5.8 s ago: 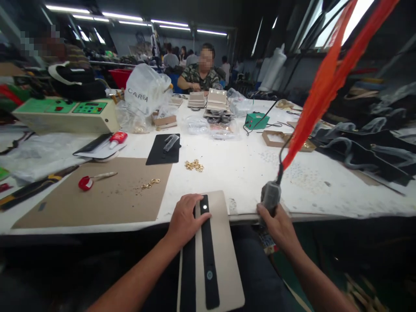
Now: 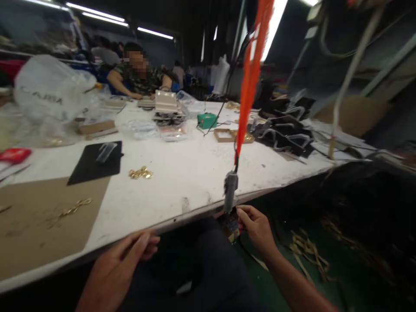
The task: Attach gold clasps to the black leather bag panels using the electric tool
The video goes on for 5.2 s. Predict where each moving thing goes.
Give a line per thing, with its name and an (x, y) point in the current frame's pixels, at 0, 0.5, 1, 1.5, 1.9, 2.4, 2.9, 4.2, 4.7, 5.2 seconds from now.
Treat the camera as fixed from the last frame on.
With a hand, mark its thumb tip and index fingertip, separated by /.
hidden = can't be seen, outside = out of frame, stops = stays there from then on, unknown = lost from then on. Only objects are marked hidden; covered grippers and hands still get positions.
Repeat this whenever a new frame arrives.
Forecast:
black leather panel with beige backing: (97, 162) (97, 162) (97, 162) (87, 168) (47, 279) outside outside (121, 287) outside outside
gold clasp: hidden hidden hidden hidden hidden hidden outside (105, 272) outside outside
left hand: (155, 238)/(154, 237) (123, 216)/(131, 219) (118, 220)/(126, 226) unknown
right hand: (239, 210)/(236, 211) (162, 204)/(164, 205) (114, 176)/(117, 173) (85, 148)/(84, 149) (7, 258)/(41, 257) (45, 231)/(50, 228) outside outside/(103, 272) outside outside

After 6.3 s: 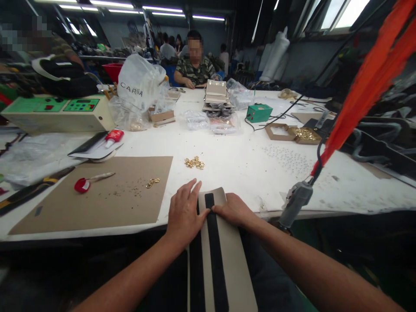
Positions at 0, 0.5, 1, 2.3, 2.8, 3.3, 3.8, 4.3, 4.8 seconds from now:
gray electric screwdriver: (296, 204) (296, 204) (296, 204) (296, 204) (296, 204) (296, 204) (296, 204) (296, 204) (259, 179)
black leather panel with beige backing: (218, 256) (220, 230) (216, 214) (214, 258) (213, 259) (213, 261) (215, 259) (216, 255) (214, 256)
small silver washer: hidden hidden hidden (217, 200) (215, 202) (213, 204) (211, 206) stops
left hand: (207, 208)/(204, 187) (211, 210)/(210, 203) (210, 211)/(209, 201) (211, 214)/(211, 204) stops
right hand: (215, 207)/(216, 206) (247, 171)/(248, 170) (264, 153)/(268, 152) (220, 198)/(219, 203) (211, 205)/(212, 209) (212, 207)/(212, 211) (212, 202)/(212, 203) (309, 210)/(328, 204) (239, 185)/(242, 183)

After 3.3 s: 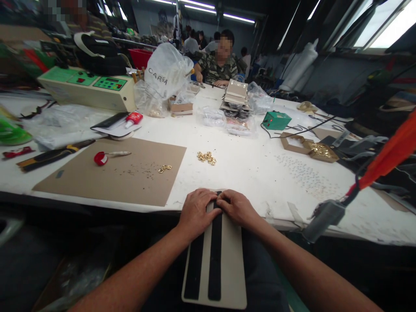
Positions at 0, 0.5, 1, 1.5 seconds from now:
gray electric screwdriver: (324, 220) (324, 220) (324, 220) (285, 182)
right hand: (220, 201)/(220, 205) (221, 197)/(220, 198) (318, 223)/(338, 221) (258, 183)/(258, 182)

